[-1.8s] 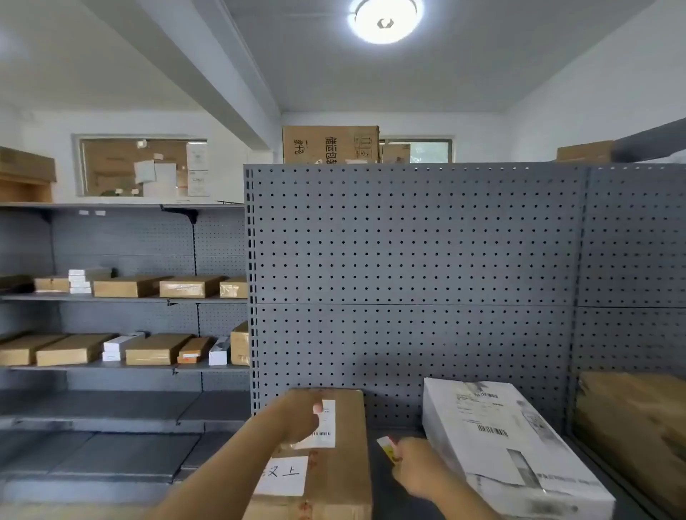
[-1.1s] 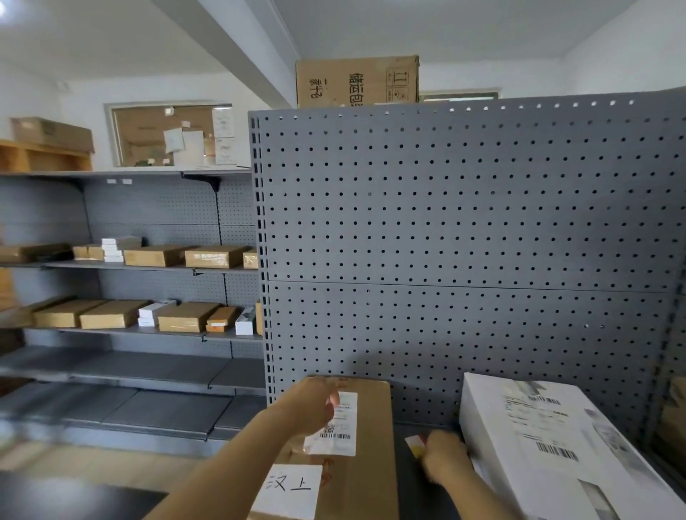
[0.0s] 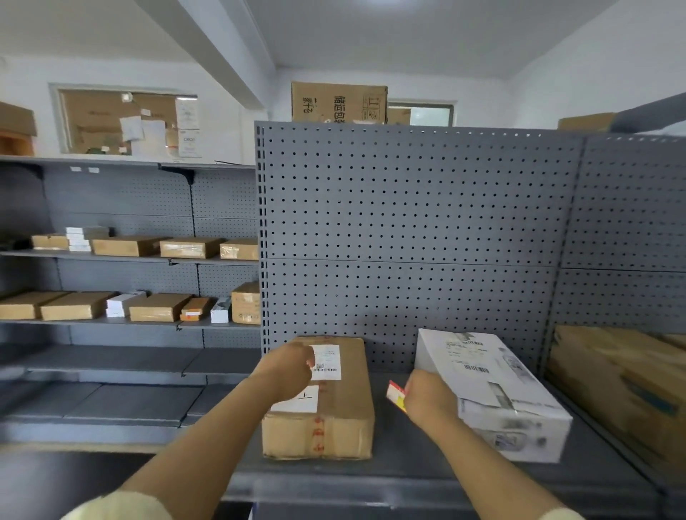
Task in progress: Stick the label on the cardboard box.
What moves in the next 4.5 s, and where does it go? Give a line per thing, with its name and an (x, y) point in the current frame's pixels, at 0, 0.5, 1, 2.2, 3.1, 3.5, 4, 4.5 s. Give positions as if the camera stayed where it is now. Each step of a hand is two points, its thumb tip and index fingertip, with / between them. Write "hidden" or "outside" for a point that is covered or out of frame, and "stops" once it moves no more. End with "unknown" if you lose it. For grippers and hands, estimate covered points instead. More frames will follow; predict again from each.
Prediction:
red and yellow label marked A: (398, 397) (384, 415) (344, 478) (312, 472) stops
left hand: (303, 362)/(313, 360) (289, 447)/(304, 448) (278, 494)/(301, 467) (270, 513)/(305, 459) (270, 499)/(296, 461) (268, 498)/(296, 466) (274, 453)/(290, 450) (418, 460)/(427, 460)
right hand: (414, 396)/(411, 388) (403, 420)/(401, 426) (359, 469)/(356, 475) (323, 459)/(322, 465) (316, 469)/(317, 465) (314, 487)/(311, 459) (349, 469)/(335, 447) (475, 506)/(464, 475)

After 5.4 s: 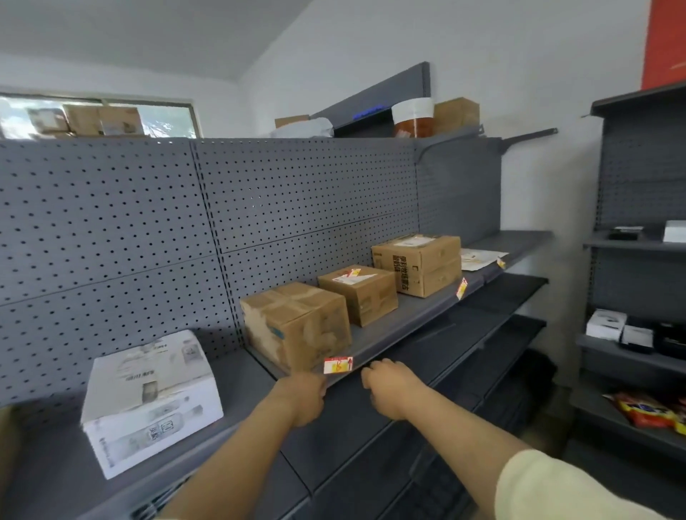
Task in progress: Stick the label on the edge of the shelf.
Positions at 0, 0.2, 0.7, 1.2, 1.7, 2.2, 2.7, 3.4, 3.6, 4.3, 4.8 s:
red and yellow label marked B: (339, 366) (339, 366) (337, 364) (331, 369) (326, 373) (255, 398) (176, 441) (164, 444) (166, 447) (167, 463) (160, 462)
left hand: (322, 389)/(319, 391) (324, 384)/(322, 387) (314, 372)/(316, 369) (299, 386)/(301, 381) (285, 401)/(283, 402) (236, 452)/(240, 451) (147, 493)/(153, 469) (143, 497)/(158, 458) (147, 500)/(159, 451) (109, 484)/(127, 469) (245, 400)/(249, 395)
right hand: (376, 387)/(368, 374) (374, 385)/(366, 372) (359, 362)/(353, 359) (347, 356)/(341, 356) (335, 350)/(327, 353) (258, 386)/(262, 387) (177, 424)/(175, 427) (168, 432)/(165, 432) (168, 435)/(166, 436) (188, 433)/(163, 434) (271, 392)/(263, 393)

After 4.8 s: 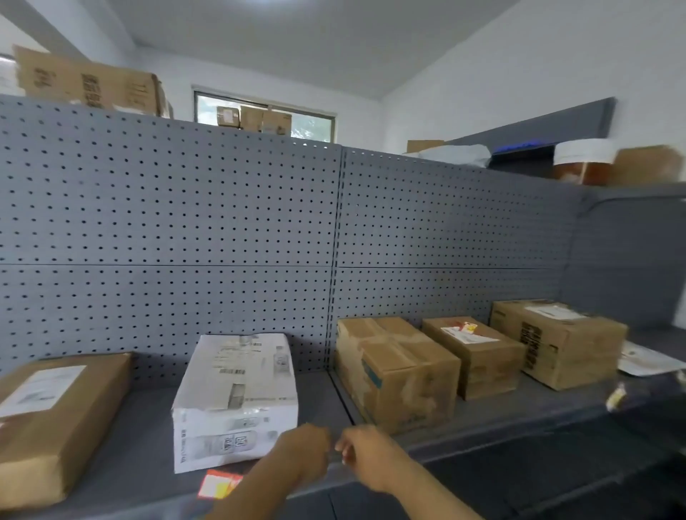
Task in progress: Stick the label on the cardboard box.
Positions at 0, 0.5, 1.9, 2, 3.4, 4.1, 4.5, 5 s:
red and yellow label marked C: (467, 327) (467, 327) (471, 328) (466, 329) (482, 334) (482, 403) (446, 431) (433, 431)
left hand: (322, 451)/(325, 443) (492, 442)/(490, 441) (462, 324)/(454, 326) (457, 321)/(450, 325) (466, 329)/(462, 330) (465, 403)/(458, 398) (420, 456)/(412, 441) (409, 466)/(408, 438)
right hand: (351, 452)/(341, 447) (523, 455)/(517, 451) (481, 326)/(470, 325) (474, 326)/(464, 325) (494, 326)/(487, 326) (496, 395)/(490, 394) (459, 420)/(456, 423) (446, 422)/(445, 426)

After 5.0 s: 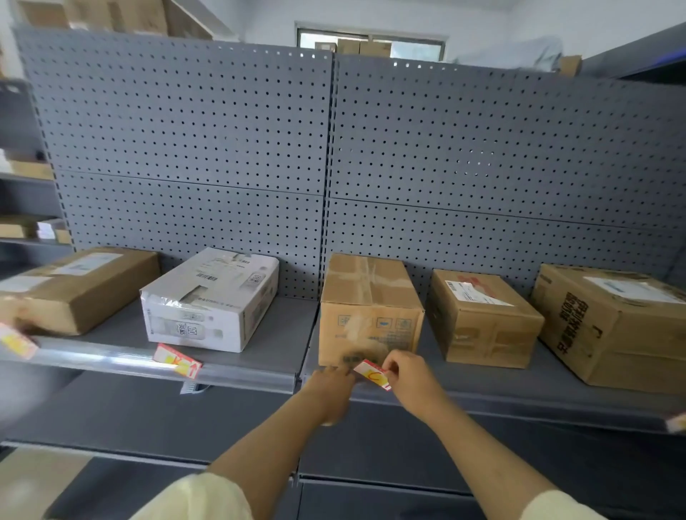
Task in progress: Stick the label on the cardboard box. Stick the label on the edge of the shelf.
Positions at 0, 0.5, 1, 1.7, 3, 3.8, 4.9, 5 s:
red and yellow label marked D: (677, 422) (677, 422) (677, 422) (677, 422) (669, 422) (605, 365) (529, 394) (529, 396)
left hand: (338, 398)/(354, 375) (336, 400)/(350, 388) (338, 375)/(351, 377) (573, 404)/(568, 403) (650, 402)/(647, 406) (565, 379)/(561, 377) (479, 414)/(489, 385) (482, 413)/(490, 386)
right hand: (390, 370)/(386, 373) (376, 366)/(373, 366) (405, 375)/(394, 365) (630, 425)/(611, 415) outside/(685, 397) (633, 367)/(618, 357) (548, 380)/(539, 382) (547, 380)/(538, 382)

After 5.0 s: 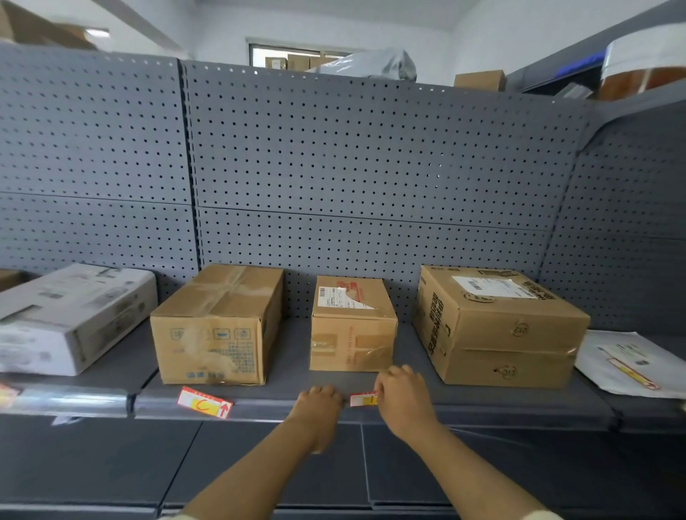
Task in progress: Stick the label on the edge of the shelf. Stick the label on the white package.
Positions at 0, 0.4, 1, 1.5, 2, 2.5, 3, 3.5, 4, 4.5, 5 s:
red and yellow label marked E: outside outside outside outside outside outside outside outside (575, 371) (528, 393) (529, 396)
left hand: (325, 422)/(341, 393) (320, 418)/(336, 394) (350, 380)/(360, 367) (474, 390)/(473, 382) (626, 415)/(624, 413) (675, 394)/(668, 394) (661, 385)/(660, 383) (656, 378)/(652, 374) (555, 378)/(550, 378) (497, 418)/(499, 403) (500, 420)/(504, 396)
right hand: (382, 383)/(377, 385) (372, 389)/(362, 385) (393, 391)/(384, 375) (514, 419)/(507, 408) outside outside outside outside (586, 369)/(577, 366) (539, 389)/(534, 389) (539, 394)/(537, 395)

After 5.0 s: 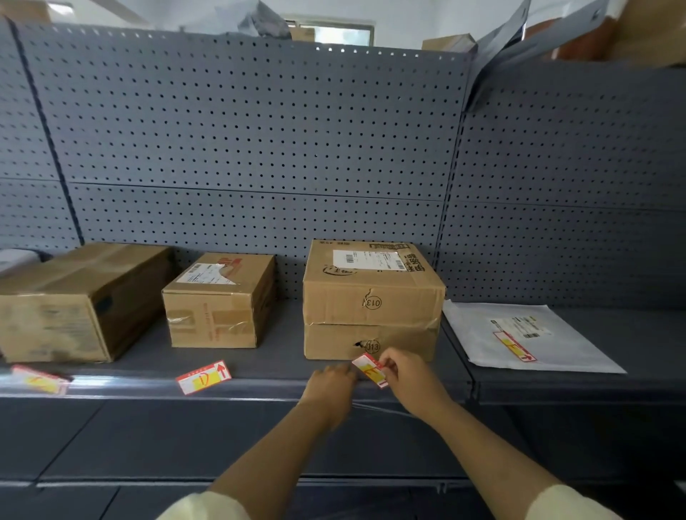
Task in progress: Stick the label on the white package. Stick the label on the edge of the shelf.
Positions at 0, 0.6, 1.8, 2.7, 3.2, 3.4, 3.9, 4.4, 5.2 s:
red and yellow label marked E: (372, 370) (364, 365) (363, 383) stops
red and yellow label: (514, 346) (514, 346) (514, 346) (514, 346) (506, 341) (508, 339) (553, 346) (565, 370) (558, 374)
left hand: (341, 394)/(357, 371) (343, 394)/(352, 368) (321, 384)/(331, 377) (478, 353)/(489, 344) (485, 342)/(494, 334) (485, 344)/(492, 337) (535, 360)/(539, 359) (537, 382)/(544, 372) (531, 402)/(535, 379)
right hand: (382, 367)/(380, 369) (375, 365)/(374, 366) (384, 362)/(372, 348) (541, 358)/(531, 350) (510, 343)/(518, 341) (515, 343)/(516, 338) (567, 351)/(563, 346) (582, 372)/(576, 367) (572, 371)/(567, 371)

